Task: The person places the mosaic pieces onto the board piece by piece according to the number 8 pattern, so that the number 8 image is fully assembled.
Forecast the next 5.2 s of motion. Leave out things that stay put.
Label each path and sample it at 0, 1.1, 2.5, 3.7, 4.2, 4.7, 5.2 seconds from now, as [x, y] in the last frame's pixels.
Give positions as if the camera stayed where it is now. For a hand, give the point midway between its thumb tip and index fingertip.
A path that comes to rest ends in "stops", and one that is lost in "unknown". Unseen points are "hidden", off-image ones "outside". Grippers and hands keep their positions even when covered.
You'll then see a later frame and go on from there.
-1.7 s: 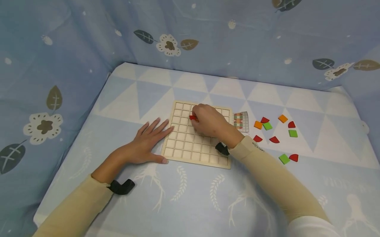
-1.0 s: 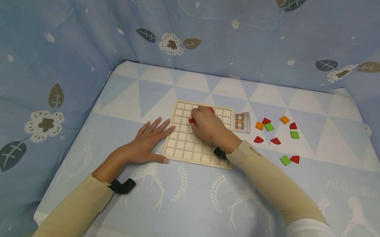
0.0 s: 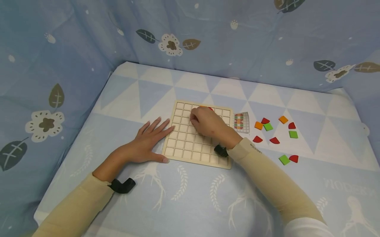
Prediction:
green square mosaic piece: [268, 127] hidden hidden [282, 127] [279, 126] [252, 111] [208, 107]
right hand: [191, 120] [264, 127] [258, 127] [283, 129] [281, 127] [254, 111] [208, 106]

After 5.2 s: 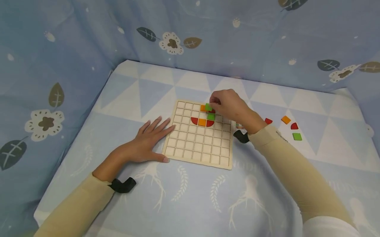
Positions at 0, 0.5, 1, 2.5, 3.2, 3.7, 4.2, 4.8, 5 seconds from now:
green square mosaic piece: [208, 107] [195, 110] [195, 114] stops
red quarter-circle mosaic piece: [273, 136] [273, 136] [273, 136] hidden [274, 142] [272, 145] [272, 145] [255, 125] [234, 113]
right hand: [209, 106] [195, 107] [196, 110] [265, 128] [272, 141] [272, 143] [273, 148] [256, 125] [234, 112]

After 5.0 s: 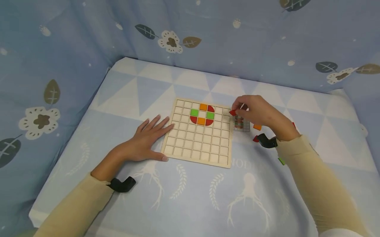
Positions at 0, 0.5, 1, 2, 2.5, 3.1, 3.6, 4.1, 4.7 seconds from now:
red quarter-circle mosaic piece: [233, 113] [198, 104] [195, 107] stops
green square mosaic piece: [281, 161] hidden hidden hidden hidden [285, 160] [284, 160] [280, 151] [265, 139]
right hand: [233, 112] [197, 101] [194, 106] [200, 113] [262, 137] [282, 162] [283, 161] [276, 146] [258, 127]

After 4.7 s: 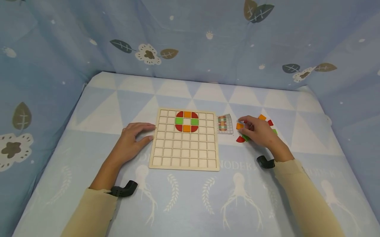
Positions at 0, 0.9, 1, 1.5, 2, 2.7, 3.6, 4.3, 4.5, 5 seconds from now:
orange square mosaic piece: [240, 126] [228, 127] [218, 127] [188, 134] [186, 136] stops
red quarter-circle mosaic piece: [240, 140] [240, 140] [240, 140] [240, 140] [240, 140] hidden [241, 139] [241, 143] [241, 141] [227, 137]
right hand: [239, 127] [228, 126] [219, 127] [187, 131] [185, 133] [209, 134] [238, 142] [241, 144] [241, 144] [228, 136]

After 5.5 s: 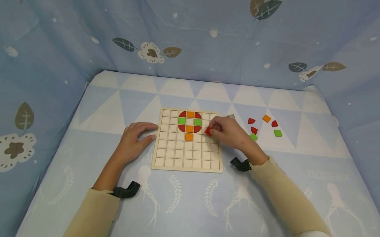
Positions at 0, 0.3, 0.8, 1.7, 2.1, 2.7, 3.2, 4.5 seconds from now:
red quarter-circle mosaic piece: [208, 131] [198, 134] [197, 136] stops
green square mosaic piece: [254, 137] [254, 137] [254, 137] [254, 137] [254, 137] [254, 137] [252, 137] [247, 142]
right hand: [209, 131] [198, 132] [196, 132] [195, 136] [196, 137] [238, 133] [254, 133] [250, 143]

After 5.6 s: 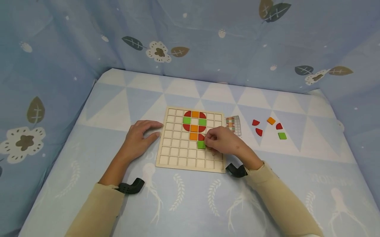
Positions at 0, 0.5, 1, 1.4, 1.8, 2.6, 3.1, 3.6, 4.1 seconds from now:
right hand: [205, 144] [205, 145] [204, 142] [202, 144] [202, 142] [208, 141] [244, 137] [273, 134] [278, 125]

